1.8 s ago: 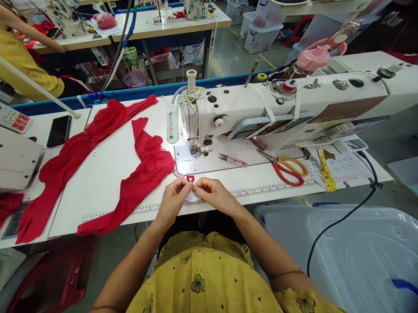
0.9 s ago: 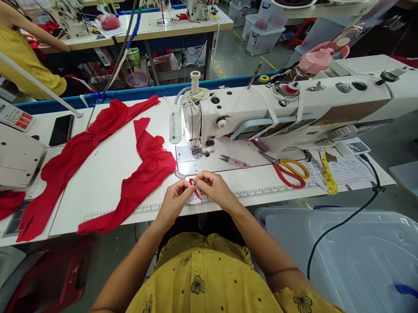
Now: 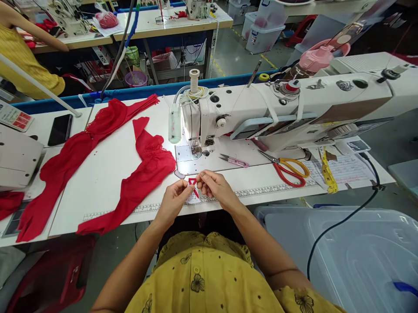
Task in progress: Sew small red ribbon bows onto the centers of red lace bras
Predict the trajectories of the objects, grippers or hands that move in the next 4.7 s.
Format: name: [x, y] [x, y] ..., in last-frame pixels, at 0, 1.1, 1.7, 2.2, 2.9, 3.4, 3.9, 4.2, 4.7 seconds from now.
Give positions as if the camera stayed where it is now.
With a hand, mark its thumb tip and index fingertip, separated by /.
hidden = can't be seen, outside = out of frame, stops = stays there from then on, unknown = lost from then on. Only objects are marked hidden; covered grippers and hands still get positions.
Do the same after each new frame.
right hand: [199, 173]/[196, 182] [198, 176]/[198, 184] [195, 179]/[197, 184] [198, 176]/[197, 183] [196, 182]/[197, 185] [191, 178]/[193, 184] [193, 179]/[195, 183] [193, 181]/[196, 185] [192, 185]/[196, 189]

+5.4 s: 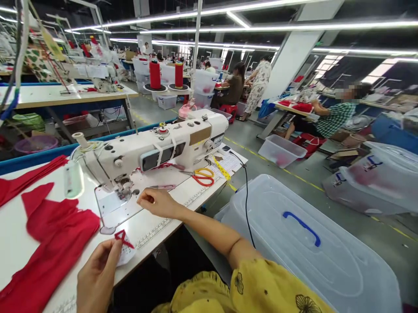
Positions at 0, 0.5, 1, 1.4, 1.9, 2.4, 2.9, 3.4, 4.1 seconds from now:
small red ribbon bow on white backing: [123, 243] [124, 240] [121, 241] [117, 224] [119, 230] stops
small red ribbon bow on white backing: hidden hidden hidden [146, 197] [122, 211] stops
left hand: [123, 242]/[119, 244] [123, 238]/[122, 245] [119, 237]/[121, 246] [112, 223]/[113, 223] [120, 206]/[117, 219] [119, 203]/[119, 213] stops
right hand: [137, 203]/[140, 204] [161, 170]/[162, 169] [161, 170]/[164, 174] [157, 199]/[148, 201] [133, 205]/[127, 206] [122, 202]/[126, 206] stops

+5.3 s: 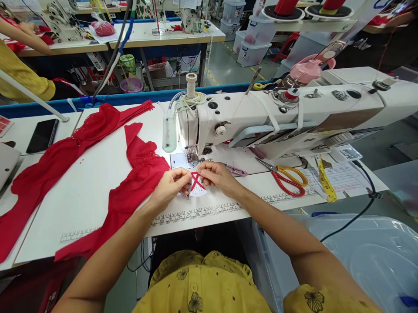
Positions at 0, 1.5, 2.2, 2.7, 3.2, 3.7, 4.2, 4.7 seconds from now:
left hand: [197, 174]/[192, 181] [196, 174]/[192, 181] [196, 174]/[192, 181] [196, 173]/[191, 181] [196, 173]/[192, 181] [196, 173]/[192, 180] [200, 179]/[194, 183] [201, 182]/[194, 184]

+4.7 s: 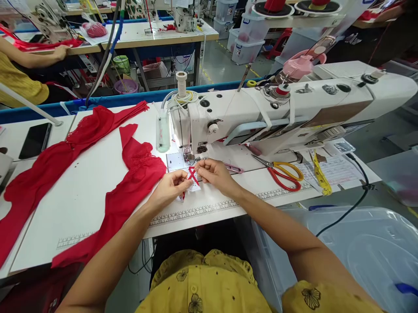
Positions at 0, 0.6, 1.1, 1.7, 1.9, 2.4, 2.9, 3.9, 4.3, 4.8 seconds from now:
left hand: [197, 181]/[191, 183] [192, 174]/[188, 181] stops
right hand: [196, 169]/[195, 171] [194, 168]/[193, 175] [193, 174]/[194, 177] [193, 173]/[194, 176] [193, 174]/[193, 175] [189, 180]/[190, 174] [190, 179]/[194, 180] [190, 174]/[194, 178] stops

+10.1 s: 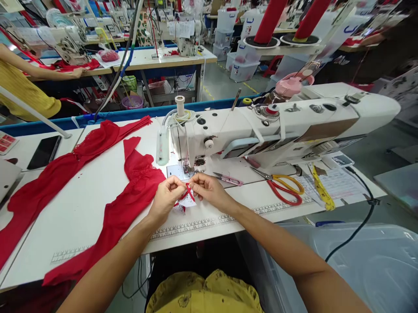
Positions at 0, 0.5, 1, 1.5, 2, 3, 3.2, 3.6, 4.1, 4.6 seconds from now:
left hand: [188, 187]/[182, 188] [190, 184]/[178, 181] [188, 184]/[180, 177] stops

